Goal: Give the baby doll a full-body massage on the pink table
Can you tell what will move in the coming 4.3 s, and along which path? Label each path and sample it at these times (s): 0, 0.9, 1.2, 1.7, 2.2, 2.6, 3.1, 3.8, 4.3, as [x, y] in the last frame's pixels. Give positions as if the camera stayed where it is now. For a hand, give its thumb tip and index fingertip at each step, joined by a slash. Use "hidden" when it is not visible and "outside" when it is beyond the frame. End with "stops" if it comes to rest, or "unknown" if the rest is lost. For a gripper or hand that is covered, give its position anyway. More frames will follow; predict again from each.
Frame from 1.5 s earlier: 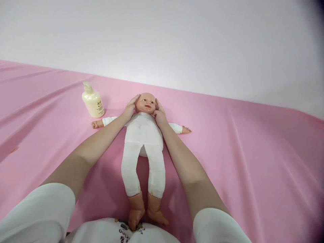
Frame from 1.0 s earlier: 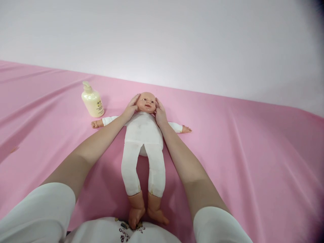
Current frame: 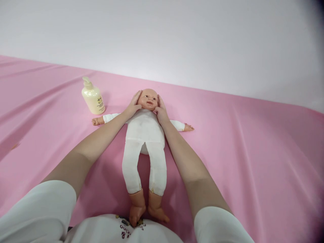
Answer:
left hand: [140, 108]/[142, 90] [147, 109]/[142, 90] [147, 109]/[141, 89] [148, 110]/[142, 89] [141, 104]/[142, 89] [140, 98]/[141, 90] [149, 108]/[142, 89] [146, 101]/[143, 90] [140, 96]/[142, 90]
right hand: [153, 110]/[157, 95] [146, 110]/[159, 93] [145, 110]/[159, 93] [149, 110]/[156, 93] [152, 106]/[158, 94] [154, 105]/[158, 94] [152, 101]/[158, 92] [152, 101]/[158, 92] [158, 100]/[158, 94]

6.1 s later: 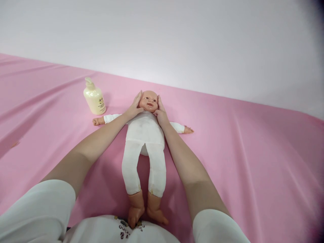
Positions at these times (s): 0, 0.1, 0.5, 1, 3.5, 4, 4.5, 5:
left hand: [144, 109]/[143, 91] [146, 108]/[143, 91] [146, 102]/[145, 92] [146, 102]/[140, 92] unknown
right hand: [152, 112]/[159, 96] [152, 111]/[159, 95] [150, 106]/[153, 93] [151, 102]/[157, 96] [60, 66]/[82, 61] [44, 64]/[76, 42] [136, 132]/[131, 122] [144, 140]/[136, 132]

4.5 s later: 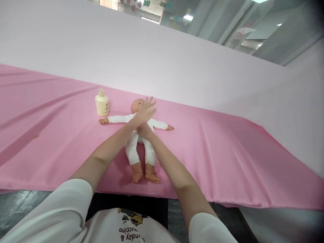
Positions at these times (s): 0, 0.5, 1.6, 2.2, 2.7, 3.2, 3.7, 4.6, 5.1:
left hand: [157, 110]/[157, 104] [141, 121]/[144, 117] [139, 121]/[134, 114] [134, 122]/[135, 116] [128, 119]/[128, 115] [138, 124]/[142, 124] [142, 129]/[145, 132] [137, 124]/[141, 121] [138, 126]/[137, 119]
right hand: [135, 126]/[130, 121] [140, 133]/[134, 128] [141, 130]/[145, 123] [148, 123]/[150, 118] [146, 121]/[147, 117] [137, 133]/[134, 139] [144, 124]/[139, 119] [145, 126]/[143, 123] [142, 128]/[145, 120]

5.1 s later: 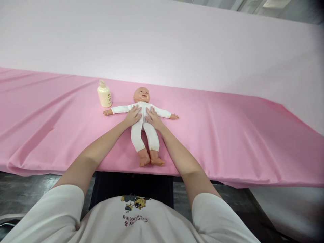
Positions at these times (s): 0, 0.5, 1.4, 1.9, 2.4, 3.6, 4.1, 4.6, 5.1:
left hand: [140, 114]/[140, 107] [135, 107]/[135, 114] [134, 111]/[130, 114] [137, 112]/[129, 110] [132, 103]/[126, 102] [132, 110]/[136, 103] [135, 110]/[132, 98] [129, 104]/[125, 95] [134, 109]/[140, 106]
right hand: [145, 115]/[147, 108] [154, 108]/[148, 118] [158, 113]/[154, 115] unknown

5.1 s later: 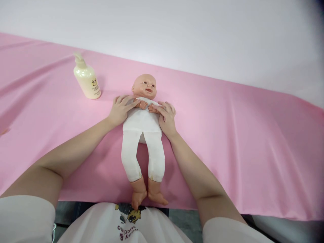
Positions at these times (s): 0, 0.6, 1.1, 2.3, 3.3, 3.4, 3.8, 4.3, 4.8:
right hand: [162, 115]/[152, 107] [161, 113]/[161, 100] [178, 107]/[194, 99] [161, 113]/[167, 99] [156, 114]/[153, 106] [156, 114]/[155, 105] [169, 111]/[183, 98] [156, 116]/[152, 104] [163, 112]/[183, 98]

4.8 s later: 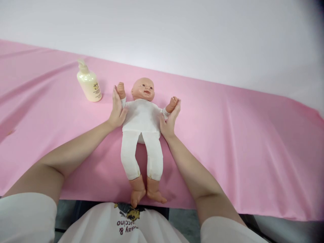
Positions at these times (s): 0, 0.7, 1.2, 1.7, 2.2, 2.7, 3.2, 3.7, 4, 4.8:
left hand: [127, 108]/[116, 89] [132, 110]/[140, 103] [127, 102]/[114, 83] [130, 106]/[136, 98] [128, 105]/[127, 90] [128, 104]/[126, 89] [131, 108]/[135, 97] [120, 99]/[117, 86] [128, 105]/[127, 90] [124, 101]/[120, 87]
right hand: [161, 113]/[179, 100] [154, 115]/[149, 109] [163, 112]/[179, 99] [158, 114]/[155, 103] [162, 112]/[169, 98] [164, 111]/[167, 99] [156, 114]/[156, 104] [170, 109]/[181, 98] [164, 111]/[166, 99] [169, 110]/[185, 100]

